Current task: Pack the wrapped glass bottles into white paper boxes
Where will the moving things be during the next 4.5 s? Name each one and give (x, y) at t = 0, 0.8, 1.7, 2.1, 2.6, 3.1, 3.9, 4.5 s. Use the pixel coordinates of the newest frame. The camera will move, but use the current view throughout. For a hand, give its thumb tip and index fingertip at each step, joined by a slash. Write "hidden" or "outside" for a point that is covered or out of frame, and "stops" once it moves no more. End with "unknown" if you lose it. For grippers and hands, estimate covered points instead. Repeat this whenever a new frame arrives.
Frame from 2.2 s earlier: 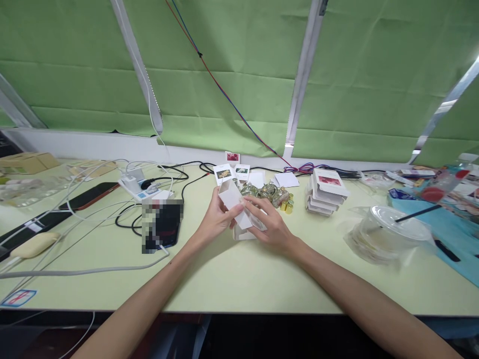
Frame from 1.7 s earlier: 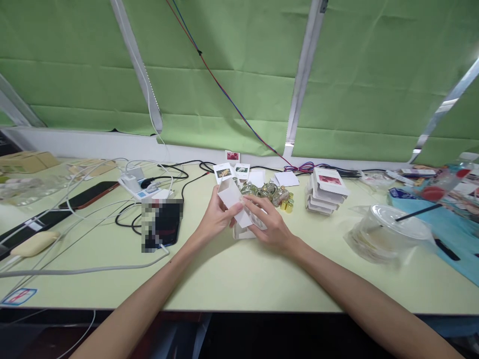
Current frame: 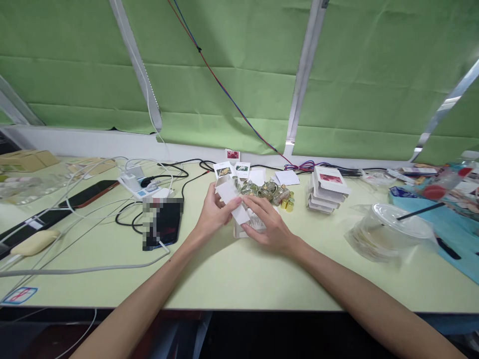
plain white paper box: (233, 200) (234, 192) (240, 203) (240, 204) (241, 206) (236, 202) (231, 198) (230, 199)
left hand: (242, 196)/(229, 189) (249, 210)/(229, 183) (255, 225)/(236, 188) (253, 224)/(235, 184) (254, 224)/(239, 190) (253, 221)/(234, 185) (243, 207)/(225, 178) (243, 207)/(225, 179)
right hand: (246, 224)/(244, 197) (254, 218)/(257, 192) (252, 228)/(251, 210) (252, 227)/(248, 211) (251, 229)/(250, 211) (249, 228)/(251, 192) (249, 226)/(246, 193) (249, 225)/(244, 193)

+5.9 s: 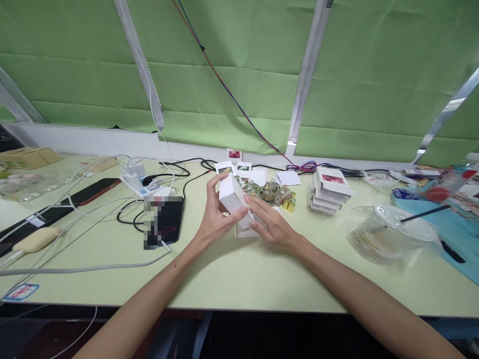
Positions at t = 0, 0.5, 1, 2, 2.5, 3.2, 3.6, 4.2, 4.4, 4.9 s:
plain white paper box: (234, 199) (235, 199) (235, 199) (238, 200) (240, 201) (244, 201) stops
left hand: (247, 207)/(229, 178) (247, 205)/(228, 178) (248, 204)/(229, 177) (249, 205)/(230, 180) (244, 206)/(230, 173) (234, 195)/(235, 174) (232, 196)/(235, 176) (229, 197)/(226, 173) stops
right hand: (250, 224)/(245, 195) (249, 225)/(244, 196) (249, 222)/(246, 194) (244, 225)/(250, 196) (249, 222)/(251, 195) (250, 219)/(254, 193) (249, 221)/(254, 191) (254, 219)/(253, 192) (257, 218)/(253, 192) (261, 212)/(254, 190)

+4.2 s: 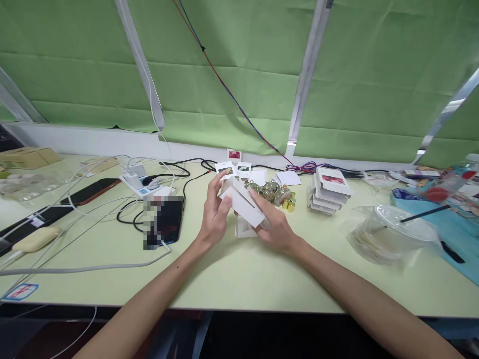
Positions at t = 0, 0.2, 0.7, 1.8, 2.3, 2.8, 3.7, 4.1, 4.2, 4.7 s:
left hand: (229, 197)/(227, 173) (228, 197)/(225, 177) (229, 199)/(229, 184) (230, 196)/(229, 184) (231, 196)/(229, 185) (230, 196)/(226, 182) (230, 193)/(237, 182) (226, 188)/(233, 182) (223, 185)/(231, 181) (227, 182)/(239, 185)
right hand: (254, 220)/(253, 192) (257, 218)/(253, 192) (261, 212)/(254, 190) (254, 221)/(252, 194) (255, 220)/(253, 194) (259, 216)/(249, 197) (255, 219)/(249, 197) (254, 219)/(250, 197) (253, 222)/(252, 195) (246, 228)/(253, 195)

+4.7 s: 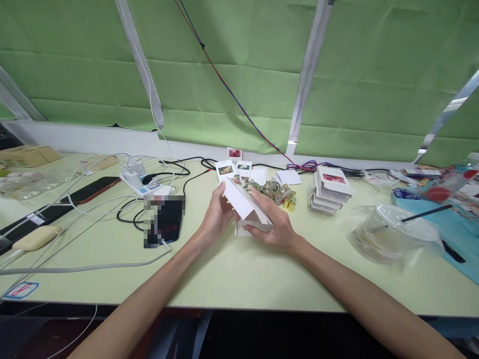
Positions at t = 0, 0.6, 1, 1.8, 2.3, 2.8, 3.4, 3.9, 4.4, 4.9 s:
plain white paper box: (245, 204) (248, 207) (248, 205) (246, 208) (251, 212) (255, 217) (254, 216) (255, 215) (265, 206) (280, 200)
left hand: (227, 181)/(239, 184) (233, 183)/(244, 186) (233, 183)/(244, 186) (232, 184)/(245, 187) (238, 189)/(250, 195) (243, 193)/(257, 198) (244, 194)/(258, 198) (243, 191)/(259, 198) (247, 197)/(245, 202) (248, 213)/(249, 215)
right hand: (246, 227)/(254, 193) (248, 230)/(257, 193) (260, 222)/(256, 194) (247, 238)/(248, 199) (247, 226)/(250, 199) (250, 226)/(253, 203) (249, 226)/(252, 202) (251, 224)/(254, 202) (260, 212)/(265, 191) (271, 201)/(278, 181)

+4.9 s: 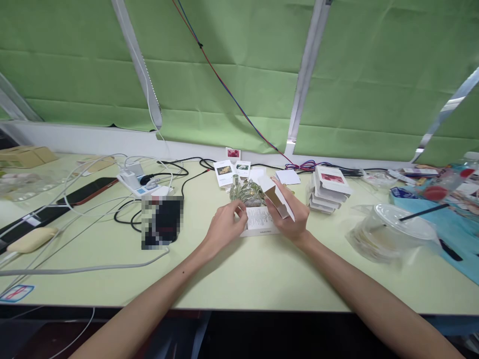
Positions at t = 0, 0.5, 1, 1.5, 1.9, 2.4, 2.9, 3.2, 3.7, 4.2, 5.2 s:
plain white paper box: (278, 200) (282, 200) (284, 198) (284, 197) (284, 197) (283, 198) (283, 198) (282, 198) (282, 197) (283, 196) (287, 184)
white paper insert with printed text: (257, 221) (257, 221) (261, 221) (268, 221) (259, 215) (248, 212) (248, 211) (247, 211) (245, 216) (246, 216) (254, 207)
left hand: (245, 214)/(247, 216) (238, 217)/(238, 212) (237, 224)/(241, 214) (242, 213)/(247, 209) (234, 202)/(236, 200) (223, 197)/(226, 197) (230, 203)/(233, 202) (228, 203)/(235, 198) (228, 204)/(241, 194) (231, 205)/(240, 192) (237, 207)/(249, 189)
right hand: (269, 201)/(275, 182) (273, 199)/(279, 179) (275, 196)/(280, 178) (276, 196)/(281, 177) (275, 196)/(280, 177) (274, 196)/(280, 177) (274, 197)/(280, 178) (273, 198)/(279, 178) (273, 197)/(279, 176) (274, 196)/(279, 176) (287, 181)/(290, 178)

